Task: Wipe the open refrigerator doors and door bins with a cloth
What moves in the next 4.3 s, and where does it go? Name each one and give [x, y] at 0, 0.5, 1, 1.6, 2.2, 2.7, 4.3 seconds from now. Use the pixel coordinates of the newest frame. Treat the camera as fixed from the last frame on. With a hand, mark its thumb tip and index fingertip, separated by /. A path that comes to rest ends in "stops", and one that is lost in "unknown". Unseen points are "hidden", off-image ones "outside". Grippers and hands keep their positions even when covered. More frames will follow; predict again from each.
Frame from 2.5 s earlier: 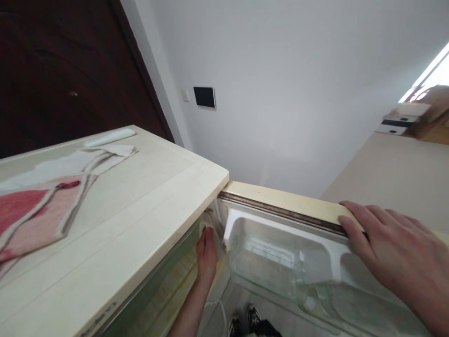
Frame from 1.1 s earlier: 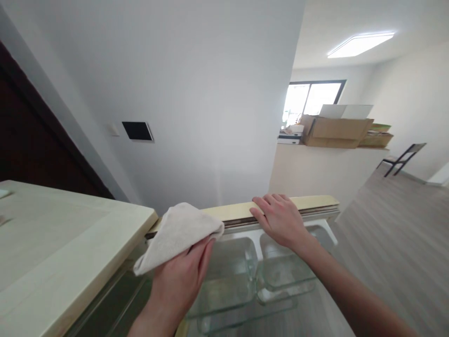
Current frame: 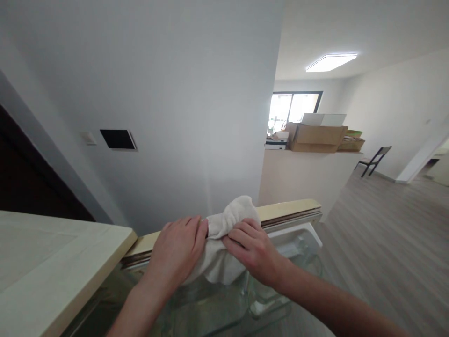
white cleaning cloth: [226, 238] [236, 245] [263, 232] [290, 225] [260, 233] [276, 231] [309, 236]
cream refrigerator door with clear bins: [242, 276] [245, 281] [240, 285] [245, 288] [242, 293] [243, 290] [245, 289]
right hand: [226, 247]/[224, 242] [231, 245]/[231, 242] [260, 238]/[260, 236] [290, 232]/[285, 228] [257, 235]/[259, 237] [274, 232]/[273, 234] [295, 238]/[292, 231]

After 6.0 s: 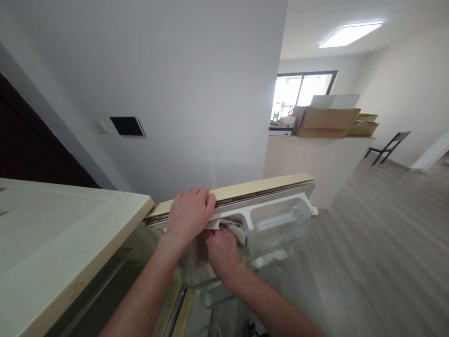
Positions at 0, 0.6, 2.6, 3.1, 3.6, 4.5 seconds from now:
white cleaning cloth: [223, 231] [221, 233] [276, 206] [256, 210] [300, 201] [266, 223]
cream refrigerator door with clear bins: [246, 245] [245, 243] hidden [243, 233] [244, 238] [246, 246]

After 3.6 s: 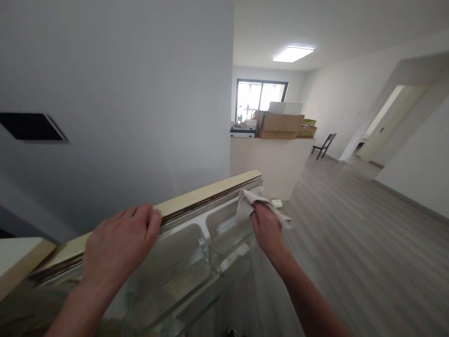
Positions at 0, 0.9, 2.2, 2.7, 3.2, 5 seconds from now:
white cleaning cloth: [257, 206] [227, 234] [177, 250] [164, 264] [163, 266] hidden
cream refrigerator door with clear bins: [200, 260] [205, 265] [212, 256] [212, 257] [210, 259] [199, 258]
right hand: [257, 211]/[252, 206] [232, 247]/[230, 255] [168, 258]/[160, 244] [149, 288]/[141, 278] [150, 291]/[140, 289] unknown

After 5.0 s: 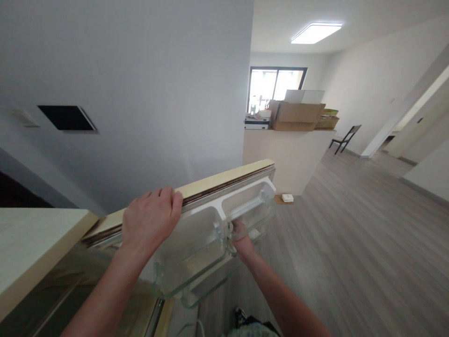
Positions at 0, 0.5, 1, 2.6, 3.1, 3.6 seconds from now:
white cleaning cloth: hidden hidden [233, 226] hidden hidden [223, 254]
cream refrigerator door with clear bins: [214, 242] [210, 239] [211, 240] [210, 212] [200, 206] [205, 217]
left hand: [178, 194]/[170, 204] [177, 193]/[169, 204] [176, 193]/[168, 202] [205, 297]/[204, 285] [200, 276]/[204, 273] [206, 276]/[208, 278]

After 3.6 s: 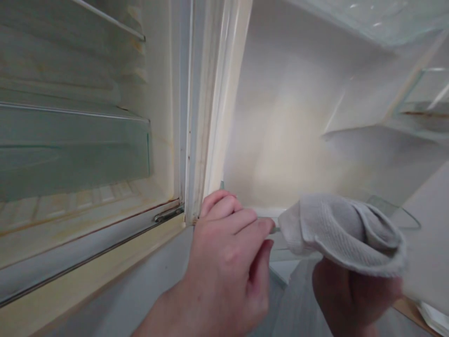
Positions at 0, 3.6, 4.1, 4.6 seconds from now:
white cleaning cloth: [342, 236] [240, 198] [258, 186] [282, 130]
cream refrigerator door with clear bins: [337, 103] [378, 112] [352, 114] [329, 111]
right hand: [322, 235]/[334, 215] [250, 190]/[242, 194] [275, 176]/[261, 175] [297, 132]/[278, 130]

